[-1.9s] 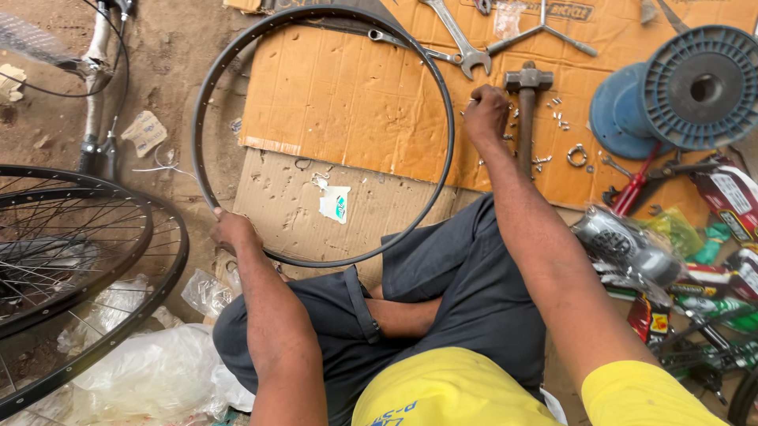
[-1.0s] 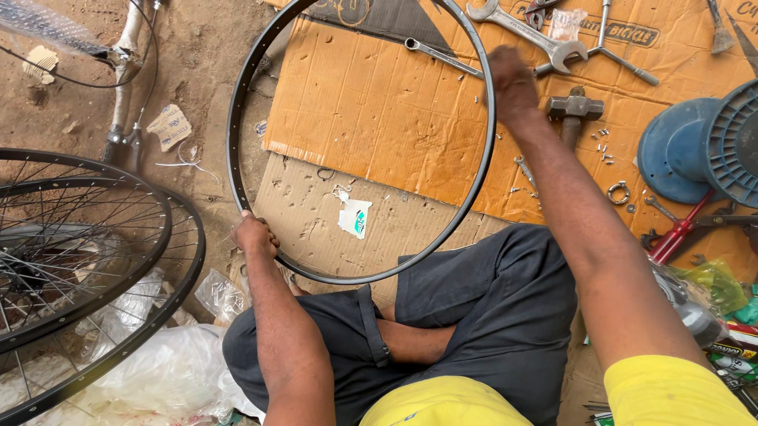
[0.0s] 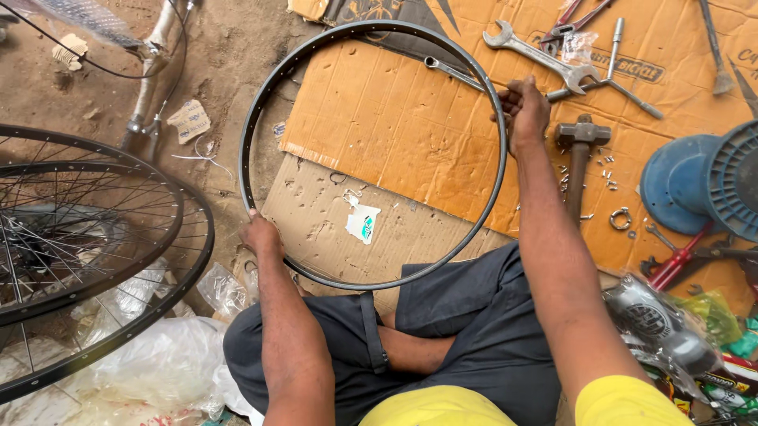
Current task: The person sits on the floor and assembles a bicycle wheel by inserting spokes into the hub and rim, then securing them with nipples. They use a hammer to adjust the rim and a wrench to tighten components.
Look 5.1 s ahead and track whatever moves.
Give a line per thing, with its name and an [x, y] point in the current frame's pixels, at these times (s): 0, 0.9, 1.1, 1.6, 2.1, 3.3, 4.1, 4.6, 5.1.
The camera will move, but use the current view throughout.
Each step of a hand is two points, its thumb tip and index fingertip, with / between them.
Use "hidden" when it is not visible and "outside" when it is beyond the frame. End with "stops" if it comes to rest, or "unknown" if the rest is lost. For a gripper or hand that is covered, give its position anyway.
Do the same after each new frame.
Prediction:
black bicycle rim without spokes: [373, 155] [356, 146] [354, 134] [358, 134] [361, 132] [303, 127] [304, 125] stops
large open-end wrench: [540, 57] [540, 57] [547, 50] [503, 26] [391, 89] [341, 41] stops
hammer with wooden handle: [578, 163] [578, 163] [578, 163] [578, 163] [578, 163] [578, 163] [567, 161] [446, 100] [446, 96]
slim ring spanner: [469, 80] [426, 44] stops
left hand: [250, 208]/[256, 222] [241, 212]/[255, 223] [243, 210]/[262, 220] [243, 204]/[263, 220] [242, 197]/[258, 209] [186, 147]/[193, 160] [187, 144]/[194, 153] stops
right hand: [504, 93]/[499, 97] [481, 83]/[493, 69] [524, 73]/[535, 45] [523, 47]/[519, 27] [402, 81]/[408, 69] [415, 186]/[425, 193] [560, 176]/[590, 159] [445, 117]/[457, 100] [441, 113]/[450, 95]

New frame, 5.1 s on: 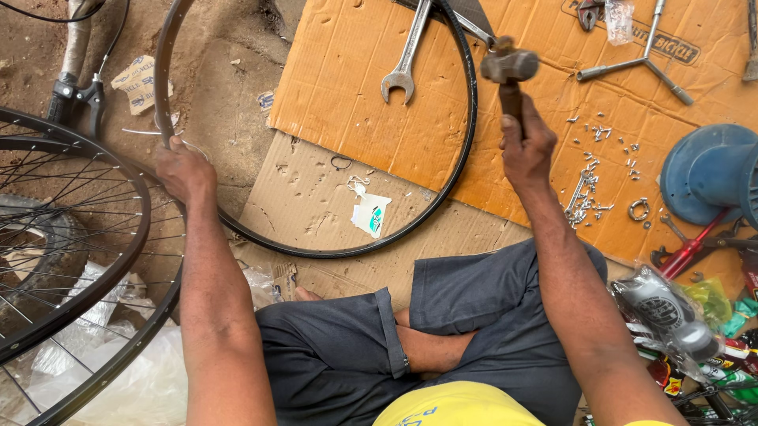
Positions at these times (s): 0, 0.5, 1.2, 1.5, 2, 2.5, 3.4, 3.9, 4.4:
black bicycle rim without spokes: [315, 109] [311, 106] [313, 103] [315, 102] [314, 102] [320, 102] [314, 99] [321, 98] [443, 85]
hammer with wooden handle: [512, 98] [502, 126] [487, 70] [555, 45] [514, 50] [517, 47] [505, 134] [511, 148] [511, 148]
left hand: [173, 140]/[179, 149] [173, 142]/[179, 150] [174, 143]/[179, 153] [173, 143]/[180, 155] [173, 138]/[178, 149] [179, 140]/[183, 153] [176, 135]/[181, 146] [183, 141]/[180, 152] [345, 187]/[338, 195]
right hand: [499, 115]/[508, 93] [497, 136]/[503, 119] [488, 75]/[496, 58] [529, 72]/[547, 40] [505, 70]/[518, 46] [502, 65]/[515, 37] [505, 144]/[511, 133] [451, 171]/[463, 177] [598, 296]/[646, 259]

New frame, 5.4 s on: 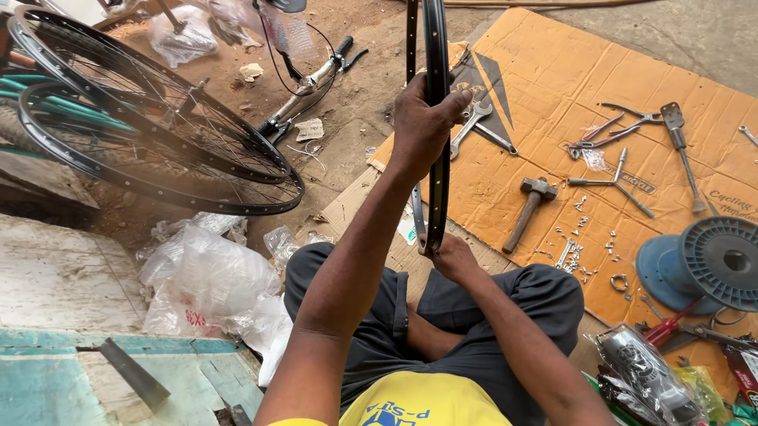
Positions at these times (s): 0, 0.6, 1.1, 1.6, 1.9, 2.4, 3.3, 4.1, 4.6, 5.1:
black bicycle rim without spokes: [428, 106] [449, 98] [453, 97] [451, 103] [447, 99] [459, 93] [439, 84] [449, 87] [470, 112] [475, 154]
left hand: [469, 95]/[456, 87] [490, 122]/[482, 113] [492, 119]/[485, 117] [486, 114]/[480, 113] [481, 121]/[475, 119] [483, 136]/[475, 134] [466, 125]/[457, 132] [458, 206]/[450, 204] [443, 217]/[455, 221] [363, 184]/[363, 198]
right hand: [420, 251]/[422, 243] [417, 253]/[421, 240] [434, 266]/[437, 244] [462, 203]/[462, 193] [417, 252]/[430, 245] [430, 232]/[436, 230] [430, 219]/[437, 222] [467, 198]/[456, 196] [492, 163]/[475, 153] [598, 187]/[575, 175]

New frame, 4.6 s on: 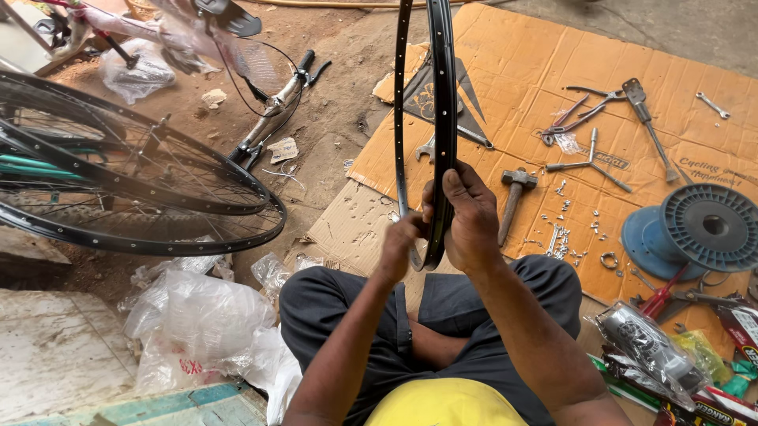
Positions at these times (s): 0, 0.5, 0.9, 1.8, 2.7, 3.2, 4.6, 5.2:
black bicycle rim without spokes: [426, 121] [440, 156] [419, 173] [422, 177] [425, 181] [436, 183] stops
left hand: [417, 228]/[430, 229] [334, 201]/[337, 216] [321, 189]/[321, 202] [323, 192]/[325, 211] [327, 198]/[330, 217] [339, 211]/[343, 230] [346, 238]/[335, 238] [343, 237]/[332, 237]
right hand: [455, 172]/[437, 164] [564, 176]/[539, 167] [517, 211]/[509, 208] [514, 204]/[519, 207] [520, 212]/[528, 209] [528, 217]/[535, 213] [518, 229]/[524, 224] [511, 229]/[517, 224]

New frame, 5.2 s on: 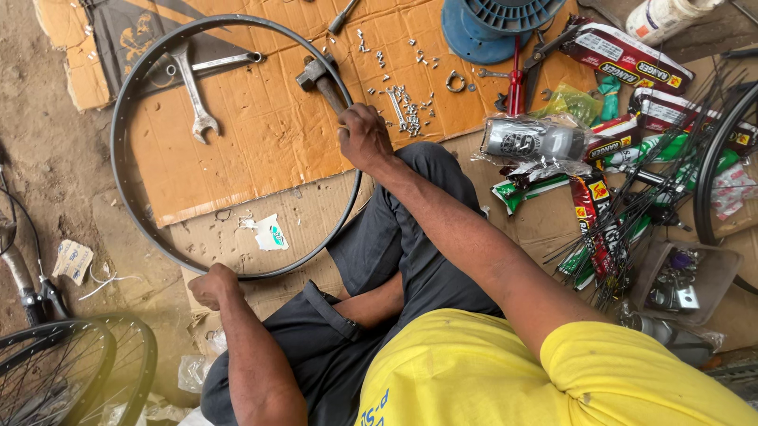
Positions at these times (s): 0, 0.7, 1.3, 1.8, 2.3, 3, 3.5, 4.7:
black bicycle rim without spokes: [237, 148] [246, 148] [246, 142] [254, 137] [255, 144] [235, 136] [258, 147] [252, 142]
left hand: [219, 271]/[211, 279] [219, 272]/[214, 279] [220, 264]/[213, 270] [225, 251]/[215, 262] [214, 248]/[213, 262] [200, 245]/[205, 261] [187, 244]/[194, 260] [186, 248]/[192, 261]
right hand: [343, 130]/[343, 121] [340, 137]/[341, 131] [342, 133]/[343, 132] [336, 130]/[337, 126] [329, 143]/[334, 141] [276, 41]/[296, 49] outside unknown

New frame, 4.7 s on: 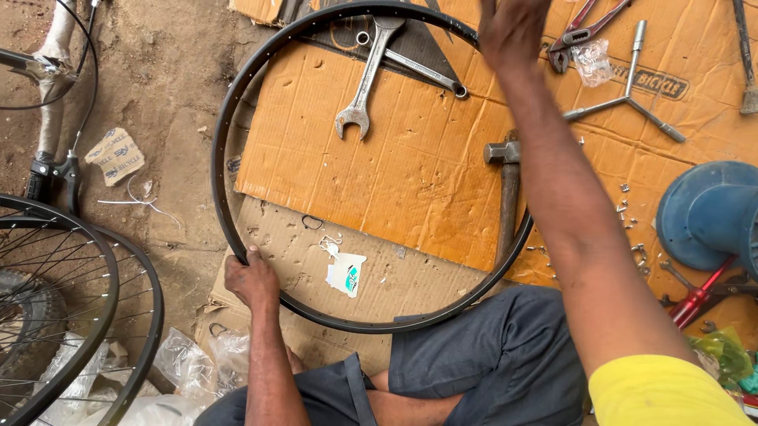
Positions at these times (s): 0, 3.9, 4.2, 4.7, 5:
black bicycle rim without spokes: [373, 167] [392, 168] [385, 162] stops
flat metal file: hidden hidden [532, 196] [435, 218] [495, 108]
left hand: [252, 246]/[251, 262] [280, 229]/[266, 235] [282, 245]/[259, 257] [268, 233]/[260, 241] [265, 233]/[273, 241]

